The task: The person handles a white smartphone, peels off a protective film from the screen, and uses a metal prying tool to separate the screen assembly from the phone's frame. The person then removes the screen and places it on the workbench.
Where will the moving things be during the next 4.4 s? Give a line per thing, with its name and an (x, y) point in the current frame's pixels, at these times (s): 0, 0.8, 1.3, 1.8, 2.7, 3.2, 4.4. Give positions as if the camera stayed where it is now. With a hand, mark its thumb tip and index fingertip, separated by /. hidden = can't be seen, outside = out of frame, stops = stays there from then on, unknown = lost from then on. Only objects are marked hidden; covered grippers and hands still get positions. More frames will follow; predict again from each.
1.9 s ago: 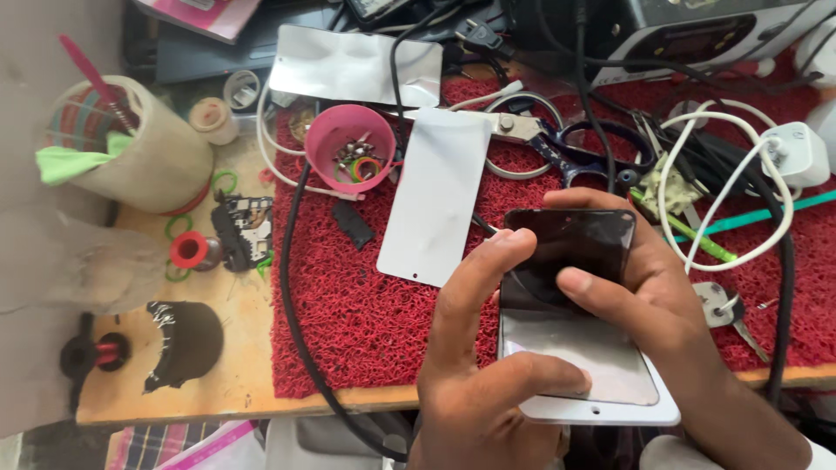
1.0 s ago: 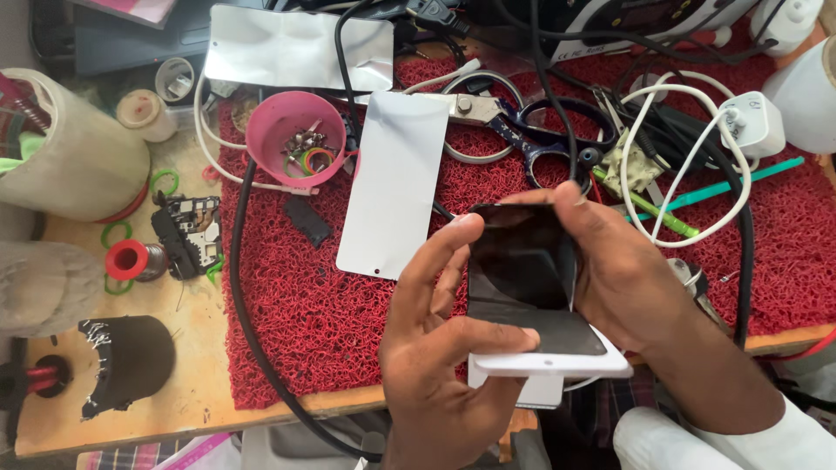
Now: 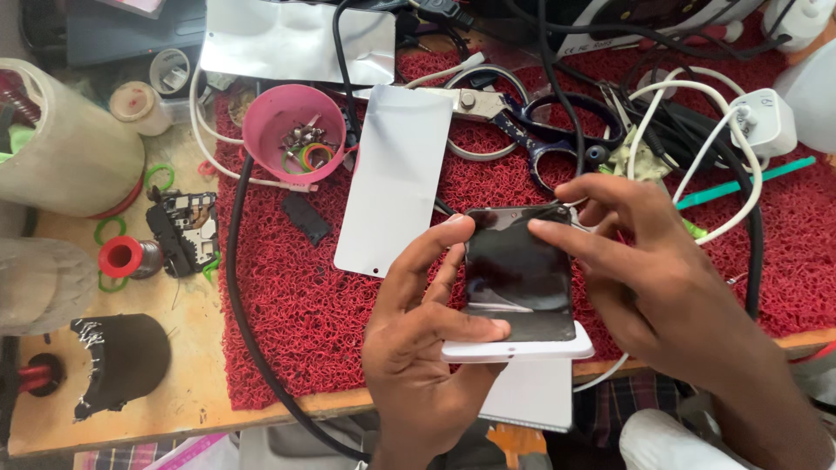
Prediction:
black phone screen panel: (519, 265) (544, 282) (550, 291) (571, 320) (570, 325) (570, 323) (552, 328)
grey and white display film stack: (519, 336) (557, 390) (590, 414) (591, 424) (603, 424) (605, 415) (557, 401)
left hand: (517, 343)/(499, 336) (558, 406)/(543, 401) (549, 441)/(551, 422) (514, 441)/(512, 432) outside (573, 443)/(579, 417) (420, 380)/(424, 351)
right hand: (587, 266)/(533, 233) (598, 287)/(578, 267) (611, 278)/(614, 294) (635, 335)/(645, 332) (645, 327)/(613, 316) (645, 335)/(615, 308) (627, 335)/(605, 311)

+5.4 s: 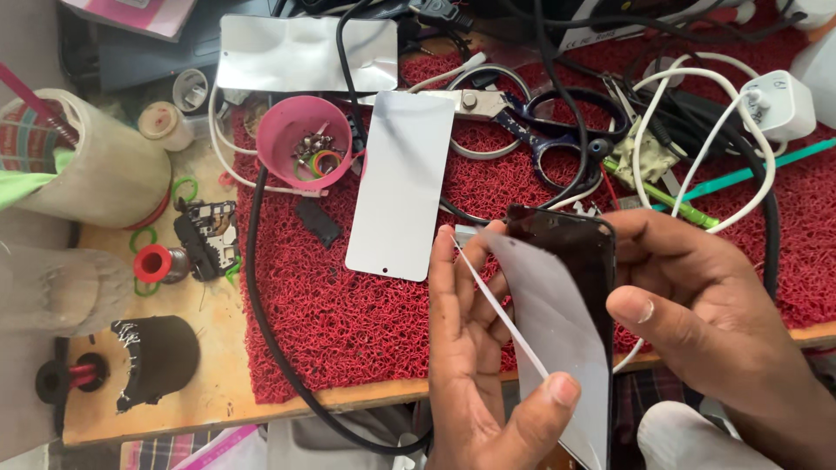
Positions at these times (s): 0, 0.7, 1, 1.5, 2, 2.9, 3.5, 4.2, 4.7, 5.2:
black phone screen panel: (577, 281) (551, 311) (562, 311) (596, 315) (597, 311) (558, 332) (545, 335) (534, 338) (575, 335) (553, 341)
grey and white display film stack: (549, 339) (521, 330) (532, 337) (505, 328) (494, 331) (524, 361) (511, 350) (517, 351) (503, 359) (488, 360)
left hand: (577, 364)/(440, 228) (579, 367)/(468, 233) (593, 371)/(484, 240) (549, 371)/(446, 231) (517, 371)/(448, 225) (514, 373)/(485, 312) (479, 373)/(486, 330) (509, 386)/(487, 326) (458, 373)/(463, 346) (549, 396)/(498, 356)
right hand: (615, 297)/(576, 235) (589, 357)/(551, 220) (585, 371)/(553, 215) (605, 374)/(587, 205) (601, 367)/(591, 201) (570, 408)/(552, 235) (538, 421)/(547, 241) (537, 425)/(542, 248) (562, 407)/(540, 257) (566, 400)/(523, 264)

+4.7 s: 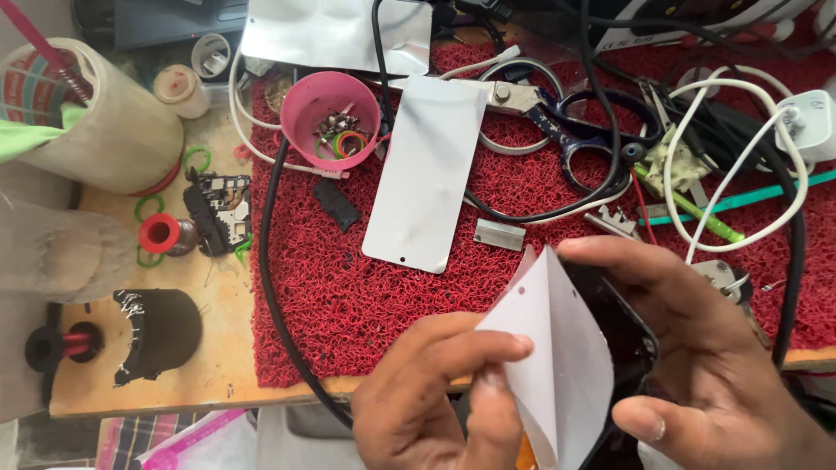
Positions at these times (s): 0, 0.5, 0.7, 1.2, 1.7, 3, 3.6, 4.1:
black phone screen panel: (624, 333) (606, 337) (599, 324) (599, 316) (591, 285) (433, 316) (488, 279) (627, 215)
grey and white display film stack: (549, 352) (537, 352) (499, 345) (508, 346) (487, 312) (362, 349) (437, 330) (493, 305)
left hand: (498, 364)/(507, 337) (601, 394)/(551, 349) (596, 418)/(589, 382) (596, 391)/(537, 428) (515, 350)/(471, 307) (434, 318)/(443, 322) (473, 311)/(485, 301) (505, 313)/(519, 308)
right hand: (612, 406)/(586, 251) (620, 399)/(568, 257) (624, 391)/(581, 244) (644, 396)/(618, 238) (635, 358)/(606, 227) (484, 343)/(459, 261) (530, 279)/(495, 247) (593, 252)/(588, 263)

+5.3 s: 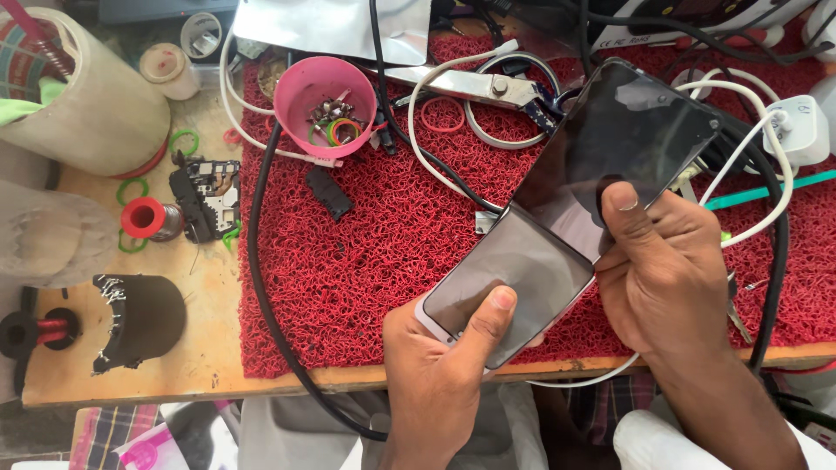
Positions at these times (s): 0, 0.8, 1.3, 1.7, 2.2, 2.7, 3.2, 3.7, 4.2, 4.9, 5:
black phone screen panel: (614, 157) (674, 135) (711, 114) (739, 101) (805, 124) (792, 115) (773, 106) (788, 94) (814, 95) outside outside
grey and white display film stack: (506, 287) (520, 291) (529, 286) (535, 284) (521, 272) (534, 276) (539, 275) (547, 273) (519, 273) (349, 250) (343, 242)
left hand: (505, 295)/(507, 327) (513, 306)/(521, 303) (518, 306)/(527, 301) (522, 307)/(528, 298) (492, 302)/(501, 279) (506, 308)/(520, 298) (505, 308)/(516, 297) (507, 306)/(516, 301) (477, 309)/(489, 290) (325, 278)/(306, 230) (328, 273)/(282, 219)
right hand: (629, 198)/(601, 214) (694, 154)/(653, 169) (734, 138)/(695, 139) (767, 123)/(709, 133) (817, 192)/(763, 208) outside/(781, 182) outside/(804, 201) outside/(786, 136) outside/(833, 121) outside outside

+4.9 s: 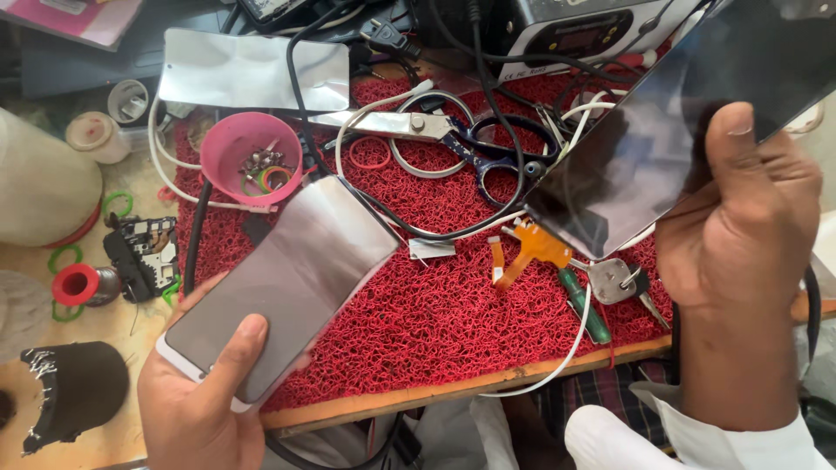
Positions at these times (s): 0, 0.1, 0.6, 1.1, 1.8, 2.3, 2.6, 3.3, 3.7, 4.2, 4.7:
black phone screen panel: (679, 124) (668, 130) (639, 141) (605, 173) (568, 218) (534, 240) (430, 253) (438, 248) (461, 256) (480, 261) (499, 266)
grey and white display film stack: (281, 294) (274, 287) (234, 307) (249, 305) (220, 330) stops
left hand: (255, 325)/(235, 280) (258, 320)/(209, 272) (192, 325)/(54, 319) (198, 324)/(159, 308) (258, 308)/(213, 292) (548, 371)/(449, 268) (437, 340)/(428, 251) (412, 323)/(436, 266) (425, 333)/(447, 272) (433, 343)/(455, 280) (448, 339)/(384, 270)
right hand: (736, 123)/(706, 118) (713, 119)/(689, 126) (652, 160)/(646, 137) (613, 193)/(621, 147) (580, 219)/(577, 202) (547, 249)/(520, 214) (531, 301)/(496, 252) (536, 273)/(524, 282) (536, 271)/(536, 246) (549, 267)/(541, 248) (567, 285)/(563, 267)

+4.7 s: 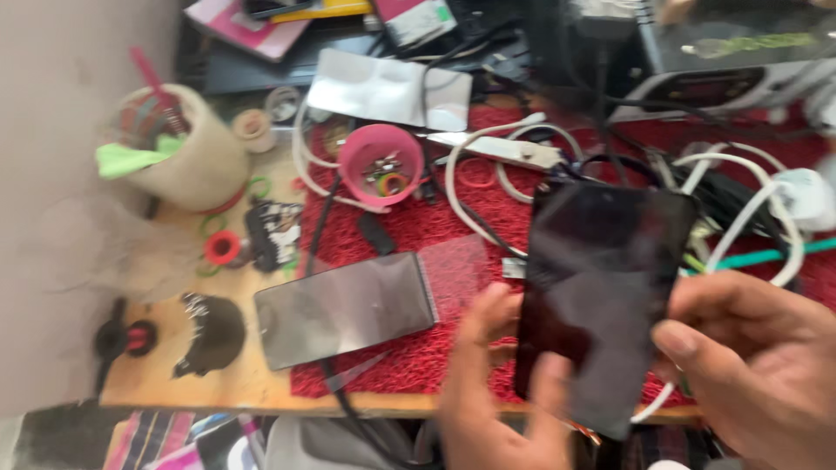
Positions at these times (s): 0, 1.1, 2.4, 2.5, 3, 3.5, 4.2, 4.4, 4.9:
black phone screen panel: (601, 303) (497, 325) (500, 346) (504, 347) (516, 360) (528, 361) (532, 358) (536, 360) (540, 363)
small metal razor blade: (513, 268) hidden hidden hidden hidden hidden (615, 275) (619, 277) (611, 282)
bunch of metal keys: hidden (645, 286) (734, 310) (734, 310) (734, 310) (734, 310) hidden hidden hidden
left hand: (561, 357)/(503, 284) (437, 302)/(531, 273) (445, 307)/(479, 324) (446, 323)/(482, 326) (457, 323)/(466, 364) (476, 323)/(494, 355) (515, 339)/(535, 339) (517, 344)/(530, 354) (531, 342)/(527, 371)
right hand: (674, 334)/(672, 315) (637, 304)/(642, 287) (547, 286)/(554, 273) (550, 292)/(551, 275) (550, 295)/(536, 261) (578, 287)/(570, 273) (638, 290)/(630, 259) (645, 286)/(633, 258) (625, 284)/(616, 265)

